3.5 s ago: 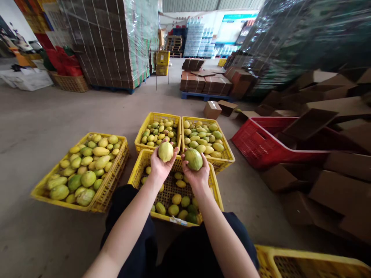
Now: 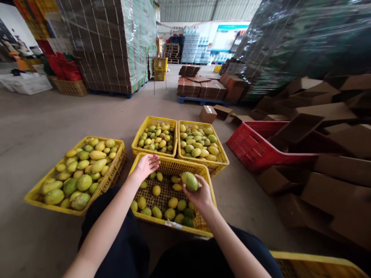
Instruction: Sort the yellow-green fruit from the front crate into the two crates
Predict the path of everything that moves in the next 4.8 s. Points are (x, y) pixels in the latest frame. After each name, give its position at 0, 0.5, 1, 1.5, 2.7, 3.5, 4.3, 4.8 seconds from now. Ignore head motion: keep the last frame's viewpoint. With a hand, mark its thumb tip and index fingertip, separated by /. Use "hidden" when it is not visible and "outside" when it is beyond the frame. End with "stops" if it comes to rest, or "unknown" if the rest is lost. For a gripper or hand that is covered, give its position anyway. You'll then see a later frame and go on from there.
green lemon: (190, 181) (198, 187) (221, 159) stops
bumpy light green lemon: (181, 205) (181, 205) (181, 205) (181, 205) (188, 199) (211, 174) (226, 173) (217, 168)
ridged yellow-green lemon: (157, 212) (157, 212) (157, 212) (157, 212) (157, 212) (157, 212) (157, 197) (157, 189)
left hand: (153, 157)/(155, 155) (151, 154)/(154, 151) (154, 154)/(157, 151) (160, 164)/(164, 164) (192, 195)/(190, 193) (185, 166)/(188, 166) unknown
right hand: (193, 176)/(188, 173) (197, 179)/(197, 180) (228, 160)/(228, 162) (226, 168)/(226, 165) (243, 176)/(246, 175) (215, 163)/(210, 164) (229, 160)/(226, 161) (222, 157)/(218, 158)

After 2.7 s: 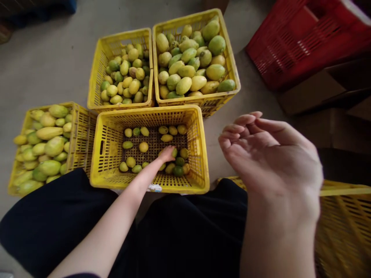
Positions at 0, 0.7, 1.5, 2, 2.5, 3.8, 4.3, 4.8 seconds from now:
bumpy light green lemon: (174, 153) (180, 133) (211, 124) (192, 118) (146, 136) (108, 124) (86, 117) (99, 110)
ridged yellow-green lemon: (146, 164) (146, 164) (143, 154) (142, 148) (108, 124) (109, 119) (95, 108) (97, 108)
left hand: (179, 147)/(176, 145) (144, 124)/(149, 122) unknown
right hand: (256, 119)/(265, 115) (185, 108)/(175, 113) (219, 90)/(208, 98) (201, 88)/(190, 94) (150, 113)/(138, 114) (102, 101)/(102, 105) (84, 117)/(83, 91) (102, 105)/(98, 104)

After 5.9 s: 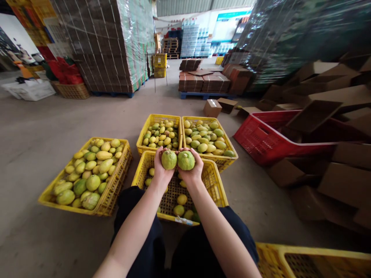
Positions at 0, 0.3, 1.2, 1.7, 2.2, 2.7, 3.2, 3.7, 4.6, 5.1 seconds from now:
bumpy light green lemon: (186, 161) (185, 159) (183, 150) (187, 155) (187, 159) (186, 158) (186, 154) (222, 157) (193, 191) (201, 161)
ridged yellow-green lemon: (169, 160) (169, 158) (168, 148) (167, 155) (166, 157) (166, 157) (164, 152) (172, 226) hidden hidden
left hand: (163, 146)/(164, 149) (163, 147)/(164, 147) (161, 146)/(168, 140) (160, 148)/(163, 142) (161, 150)/(163, 145) (161, 151)/(162, 146) (158, 147)/(162, 140) (185, 183)/(188, 184) (163, 183)/(159, 178) (169, 175)/(166, 172)
right hand: (190, 148)/(188, 150) (189, 148)/(185, 146) (191, 145)/(183, 140) (195, 146)/(190, 145) (195, 148)/(193, 148) (191, 149)/(191, 147) (198, 150)/(191, 143) (233, 154)/(227, 145) (193, 184)/(191, 186) (199, 153)/(198, 153)

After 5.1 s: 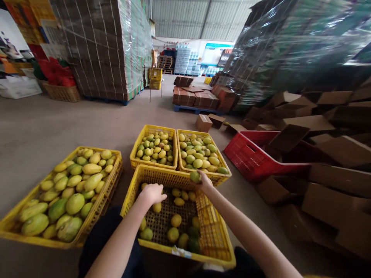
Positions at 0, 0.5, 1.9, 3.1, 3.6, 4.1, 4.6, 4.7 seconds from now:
bumpy light green lemon: (195, 177) (185, 161) stops
oblong green lemon: (147, 234) (147, 234) (159, 221) (222, 191) (224, 193) stops
small yellow-green lemon: hidden hidden hidden hidden hidden (156, 215) (167, 209) (167, 210)
left hand: (165, 196)/(161, 191) (164, 194)/(159, 190) (165, 225)/(163, 215) (146, 225)/(143, 219) unknown
right hand: (195, 170)/(194, 170) (193, 175)/(193, 171) (201, 191)/(199, 191) (222, 183)/(221, 184) (224, 184)/(223, 186) (225, 183)/(223, 185) (223, 185)/(222, 187) (226, 185)/(224, 187)

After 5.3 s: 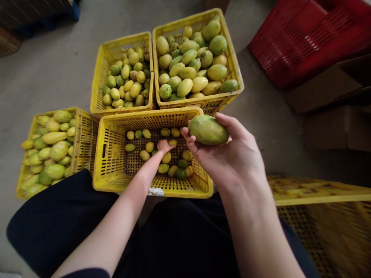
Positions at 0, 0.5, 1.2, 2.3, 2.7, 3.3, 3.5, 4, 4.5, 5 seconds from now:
oblong green lemon: (208, 130) (155, 135) (88, 148) (96, 129) (77, 129) (95, 123) (91, 122) (75, 114) (65, 133) (49, 163)
oblong yellow lemon: (137, 148) (46, 168) hidden hidden hidden outside outside hidden hidden hidden
right hand: (216, 112)/(210, 116) (163, 122)/(156, 119) (75, 124)/(73, 107) (89, 92)/(90, 128) (60, 95)/(79, 135) (72, 116)/(100, 97) (62, 136)/(96, 96) (38, 151)/(58, 125) (26, 118)/(66, 113) (33, 150)/(51, 153)

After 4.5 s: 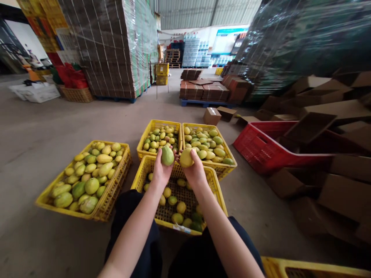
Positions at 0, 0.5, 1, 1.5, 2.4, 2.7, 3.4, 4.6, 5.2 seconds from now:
oblong green lemon: (167, 156) (167, 166) (166, 158) (163, 159) (160, 161) (164, 159) (167, 161) (166, 163) (169, 172)
oblong yellow lemon: (187, 158) (181, 166) (182, 160) (186, 158) (180, 159) (186, 161) (186, 162) (189, 160) (193, 170)
left hand: (161, 148)/(167, 146) (160, 153)/(168, 158) (160, 153)/(163, 147) (158, 153)/(164, 148) (154, 150)/(156, 150) (158, 154)/(160, 147) (159, 156)/(162, 150) (159, 154)/(162, 152) (165, 155)/(166, 164)
right hand: (190, 149)/(185, 150) (189, 157)/(178, 161) (187, 153)/(183, 153) (191, 148)/(184, 154) (180, 161)/(181, 149) (189, 153)/(187, 149) (191, 154)/(189, 150) (197, 151)/(192, 150) (194, 153)/(193, 162)

